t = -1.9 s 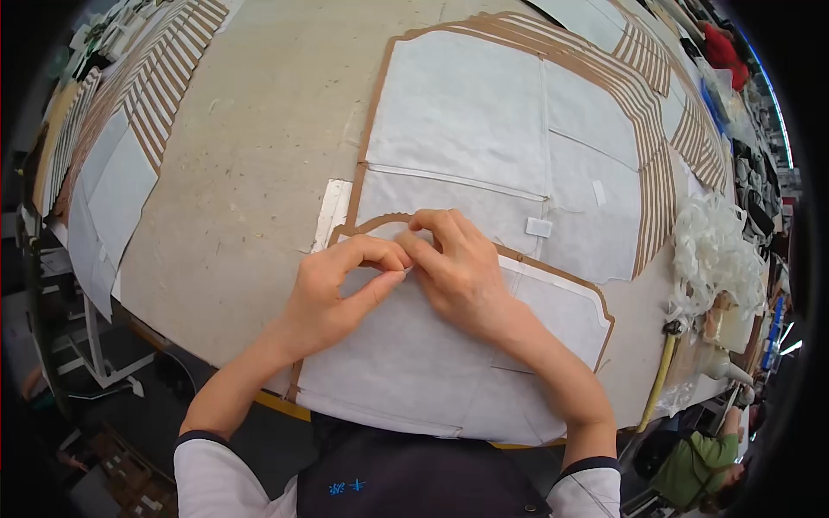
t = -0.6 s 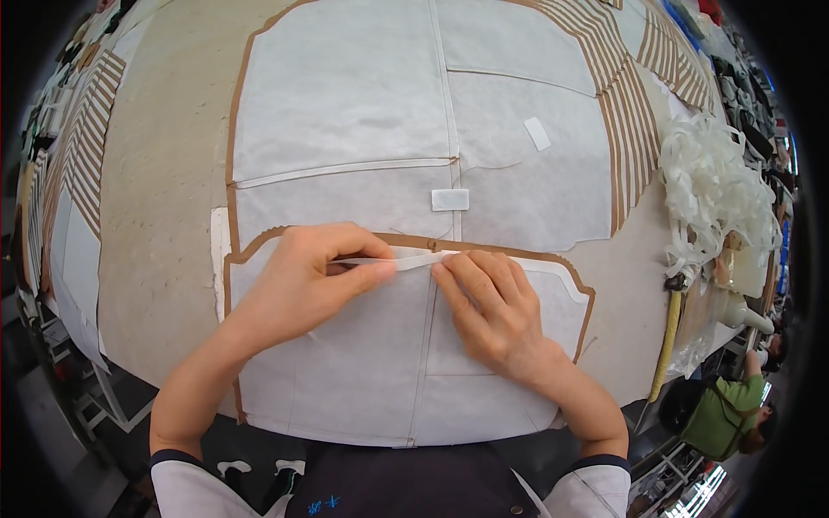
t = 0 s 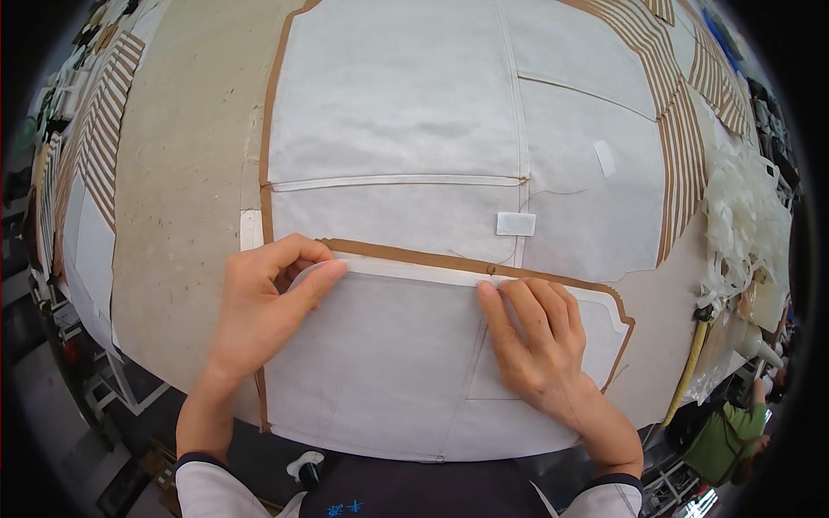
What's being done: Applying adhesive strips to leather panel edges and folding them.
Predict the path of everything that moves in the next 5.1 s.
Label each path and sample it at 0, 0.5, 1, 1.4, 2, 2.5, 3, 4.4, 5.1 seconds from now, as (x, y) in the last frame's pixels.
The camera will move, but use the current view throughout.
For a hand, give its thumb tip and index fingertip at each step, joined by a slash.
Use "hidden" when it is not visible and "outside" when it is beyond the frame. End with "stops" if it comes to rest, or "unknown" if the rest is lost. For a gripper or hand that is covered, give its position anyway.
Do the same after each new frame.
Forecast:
white adhesive strip: (482, 278) (482, 280) (482, 279) (478, 276) (471, 279) (466, 279) (460, 280) (433, 280) (461, 275)
left hand: (339, 265)/(329, 269) (341, 262)/(331, 265) (346, 261)/(334, 263) (349, 265)/(335, 264) (293, 277)/(289, 273) (296, 279)/(287, 278) (298, 271)/(292, 272) (282, 311)/(271, 286) (285, 305)/(279, 273)
right hand: (504, 319)/(489, 288) (507, 327)/(489, 288) (473, 326)/(456, 284) (434, 319)/(416, 277) (407, 309)/(370, 268) (413, 308)/(368, 263) (364, 307)/(330, 263) (345, 311)/(290, 270) (331, 322)/(301, 278)

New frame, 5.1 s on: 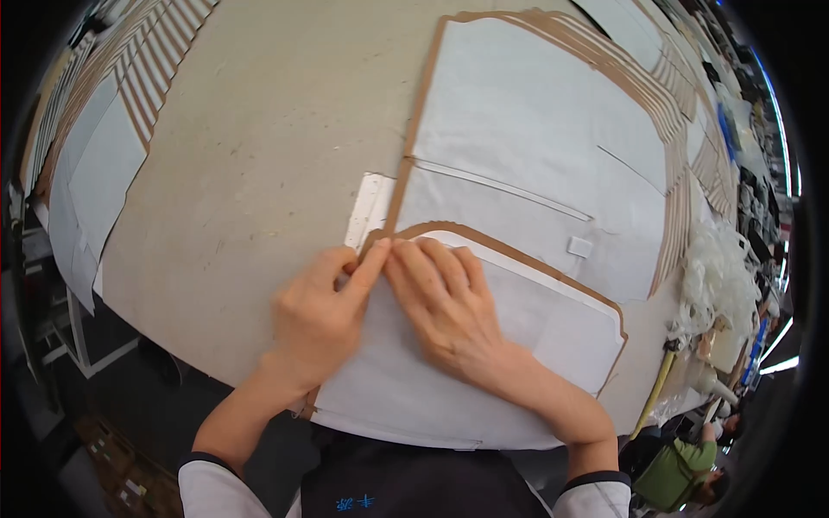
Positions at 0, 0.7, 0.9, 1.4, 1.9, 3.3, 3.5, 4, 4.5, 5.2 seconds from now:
white-lined brown leather panel: (473, 347) (473, 347) (475, 337) (493, 351) (576, 416) (152, 246) (171, 240) (142, 253) stops
white adhesive strip: (541, 277) (538, 265) (543, 261) (568, 297) hidden (127, 157) (152, 142) (123, 163) stops
white-lined brown leather panel: (544, 155) (544, 155) (544, 155) (544, 155) (544, 155) (544, 155) (544, 155) (556, 166) (727, 119) (494, 353)
left hand: (366, 280)/(386, 245) (307, 281)/(309, 242) (345, 257)/(338, 235) (381, 247)/(368, 216) (206, 322)/(238, 238) (74, 208)/(74, 207) (133, 145)/(135, 138) (396, 132)/(387, 131) (474, 69)/(490, 109) (406, 263)/(389, 230)
right hand: (411, 304)/(400, 255) (611, 373)/(624, 357) (608, 344)/(610, 329) (608, 392)/(621, 371) unknown

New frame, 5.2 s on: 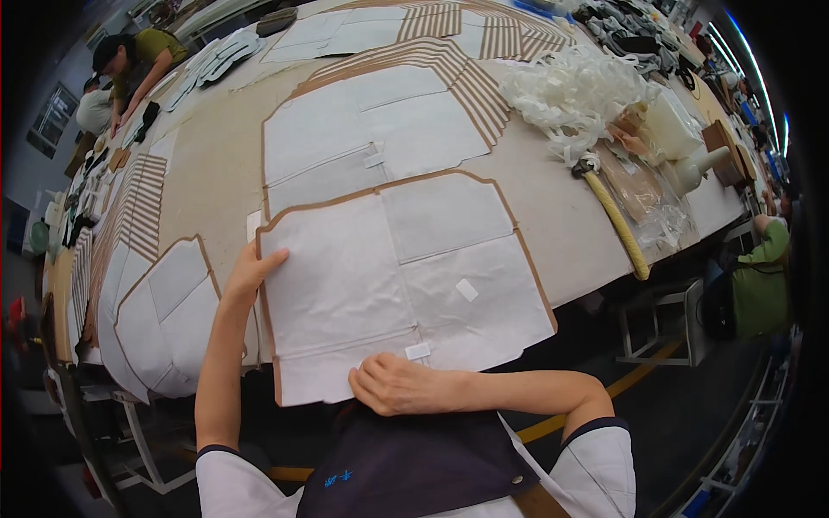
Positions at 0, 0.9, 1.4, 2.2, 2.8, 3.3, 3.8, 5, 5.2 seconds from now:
white-lined brown leather panel: (399, 285) (395, 307) stops
white adhesive strip: hidden hidden hidden (581, 47) (200, 2) (272, 145) (368, 261) (384, 234) (382, 227)
left hand: (282, 249)/(282, 247) (486, 159)/(485, 156) (565, 95)/(570, 113) (523, 1)/outside outside (164, 88)/(173, 62) (225, 256)/(227, 246) (357, 234)/(354, 241) (357, 227)/(352, 233)
right hand: (372, 388)/(367, 378) (611, 120)/(612, 115) (594, 113)/(595, 110) (603, 70)/(606, 59) (621, 87)/(623, 73) (311, 219)/(298, 162) (371, 259)/(370, 262) (408, 229)/(416, 238) (404, 220)/(414, 227)

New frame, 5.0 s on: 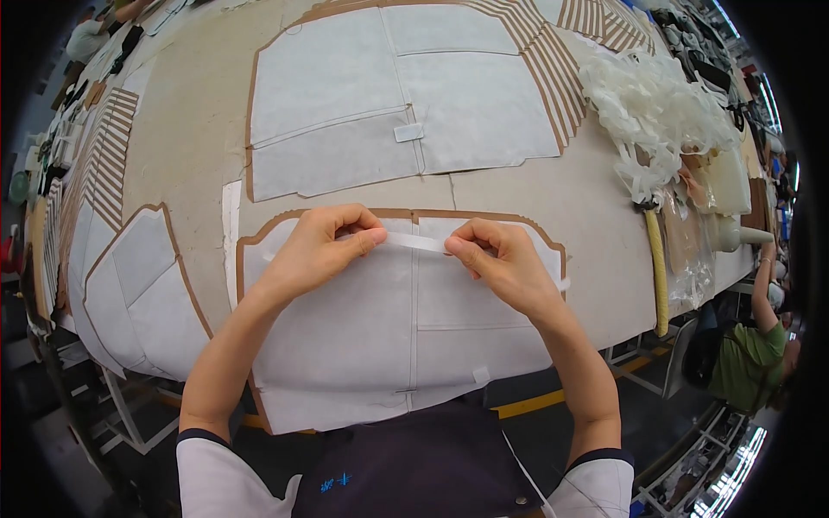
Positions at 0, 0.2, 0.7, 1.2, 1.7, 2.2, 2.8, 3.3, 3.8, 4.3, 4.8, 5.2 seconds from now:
white adhesive strip: (416, 242) (413, 228) stops
left hand: (379, 237)/(372, 241) (381, 225)/(370, 227) (373, 227)/(360, 230) (368, 228)/(352, 230) (369, 225)/(351, 230) (368, 228)/(353, 231) (369, 228)/(351, 231) (370, 229)/(353, 232) (369, 228)/(353, 230) (370, 227)/(351, 229) (382, 261)/(394, 226) (396, 287)/(413, 247)
right hand: (451, 244)/(456, 253) (444, 225)/(454, 233) (442, 227)/(450, 230) (439, 229)/(452, 231) (438, 226)/(452, 228) (439, 227)/(453, 230) (439, 229)/(457, 232) (441, 228)/(457, 233) (441, 228)/(457, 231) (439, 228)/(457, 231) (439, 226)/(454, 228) (526, 245)/(534, 243)

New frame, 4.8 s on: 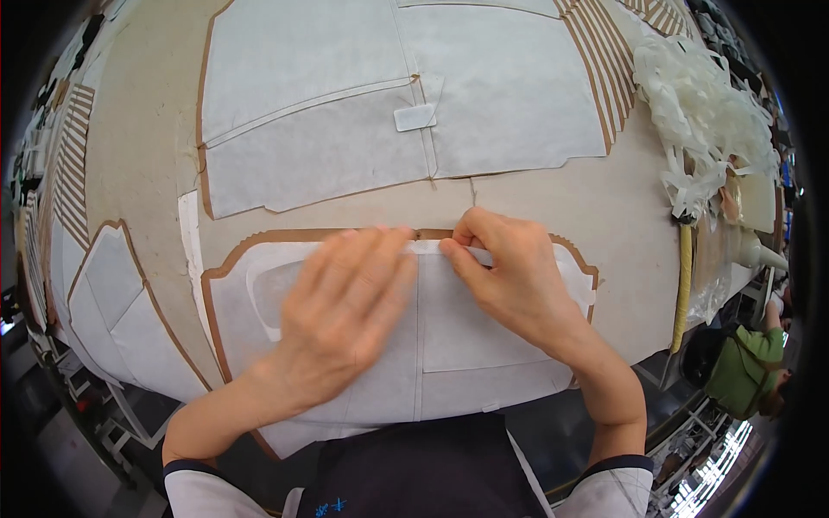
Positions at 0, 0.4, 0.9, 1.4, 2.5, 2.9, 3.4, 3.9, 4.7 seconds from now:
white adhesive strip: (418, 246) (415, 249) (409, 249) (405, 249) (407, 248) (409, 248) (412, 249) (418, 246) (437, 246)
left hand: (377, 289)/(392, 254) (395, 316)/(417, 274) (412, 322)/(414, 272) (430, 331)/(420, 264) (453, 324)/(453, 255) (490, 314)/(500, 262) (492, 317)/(503, 257) (504, 311)/(524, 255) (515, 297)/(543, 256)
right hand: (450, 245)/(469, 248) (556, 273)/(565, 271) (553, 254)/(557, 262) (548, 251)/(555, 259) (545, 253)/(558, 264) (553, 263)/(560, 267) (571, 278)/(577, 276) (571, 277)/(578, 272) (578, 289)/(584, 284)

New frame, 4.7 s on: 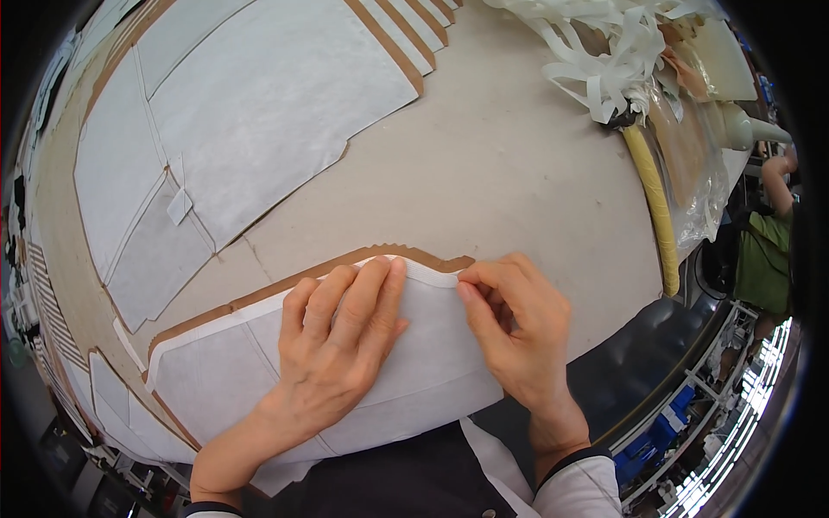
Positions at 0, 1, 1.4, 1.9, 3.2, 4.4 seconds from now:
white adhesive strip: (242, 316) (240, 315) (264, 294) (229, 321) (238, 318) (217, 328)
left hand: (389, 319)/(391, 268) (396, 328)/(436, 276) (349, 384)/(361, 349) (173, 362)/(150, 338) (171, 351)/(168, 350) (171, 349)/(167, 349)
right hand: (468, 288)/(470, 281) (482, 300)/(477, 279) (474, 306)/(458, 276) (285, 342)/(241, 328) (291, 343)/(246, 325) (248, 356)/(204, 336)

